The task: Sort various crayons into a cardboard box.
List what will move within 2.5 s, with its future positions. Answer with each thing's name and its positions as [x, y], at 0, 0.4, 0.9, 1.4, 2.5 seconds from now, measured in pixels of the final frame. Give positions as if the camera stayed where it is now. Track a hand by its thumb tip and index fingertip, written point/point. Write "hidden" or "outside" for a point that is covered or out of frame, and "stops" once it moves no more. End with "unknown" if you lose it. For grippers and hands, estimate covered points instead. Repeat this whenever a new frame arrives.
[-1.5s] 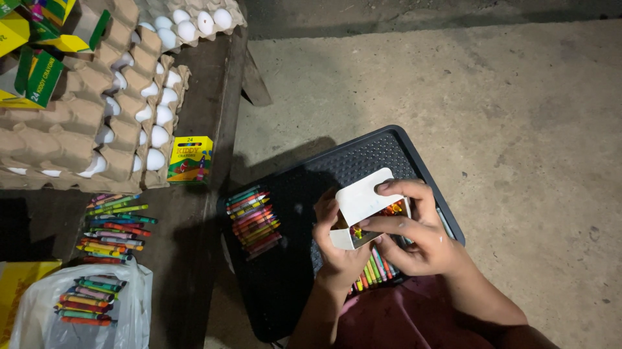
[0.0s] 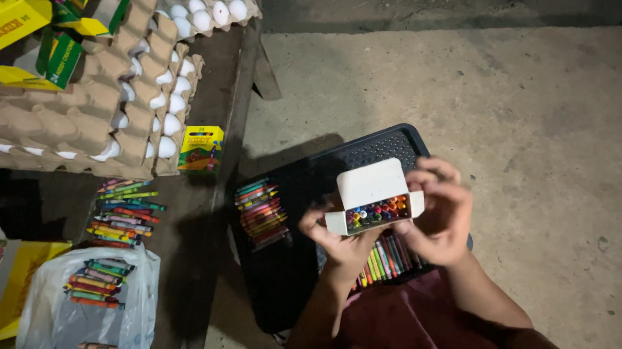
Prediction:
yellow and green crayon box: [376, 213] [368, 204] [365, 198] [367, 208] [353, 211]
left hand: [385, 218]/[330, 208] [374, 218]/[331, 207] [368, 208]/[347, 199] [373, 212]/[351, 191] [335, 195]/[334, 176]
right hand: [394, 227]/[424, 194] [405, 206]/[409, 184] [408, 201]/[405, 183] [396, 199]/[389, 185] [375, 187]/[373, 180]

